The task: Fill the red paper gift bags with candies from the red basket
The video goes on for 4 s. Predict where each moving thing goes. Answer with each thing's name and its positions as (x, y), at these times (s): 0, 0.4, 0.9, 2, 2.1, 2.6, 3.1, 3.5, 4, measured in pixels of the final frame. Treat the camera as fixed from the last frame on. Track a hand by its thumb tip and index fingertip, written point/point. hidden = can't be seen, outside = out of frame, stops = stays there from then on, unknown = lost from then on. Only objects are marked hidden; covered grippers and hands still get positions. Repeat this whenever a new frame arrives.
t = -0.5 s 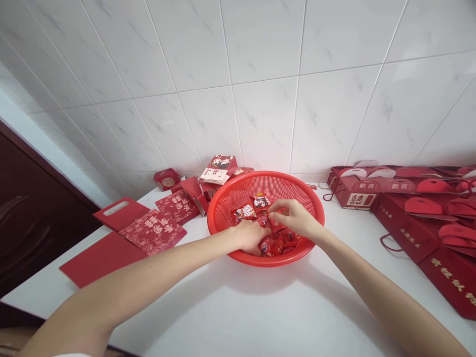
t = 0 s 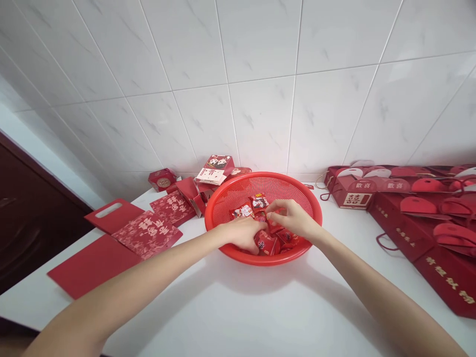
small red candy box: (268, 243) (253, 213) (257, 217) (258, 232) (258, 234) (268, 249) stops
red plastic basket: (263, 217) (263, 217) (263, 217) (263, 217) (263, 217) (263, 217) (263, 217) (265, 222) (264, 230)
left hand: (257, 255)/(264, 240) (255, 233)/(259, 218) (256, 239)/(267, 216) (260, 252)/(272, 208) (261, 252)/(272, 207) (268, 231)/(267, 230) (261, 249)/(254, 243) (258, 266)/(259, 236) (257, 265)/(257, 239)
right hand: (269, 215)/(266, 217) (266, 211)/(263, 216) (262, 223)/(260, 227) (263, 224)/(271, 229) (260, 221)/(269, 229) (262, 217)/(270, 225) (265, 226)/(273, 233) (267, 237)/(268, 237) (266, 243)/(268, 247)

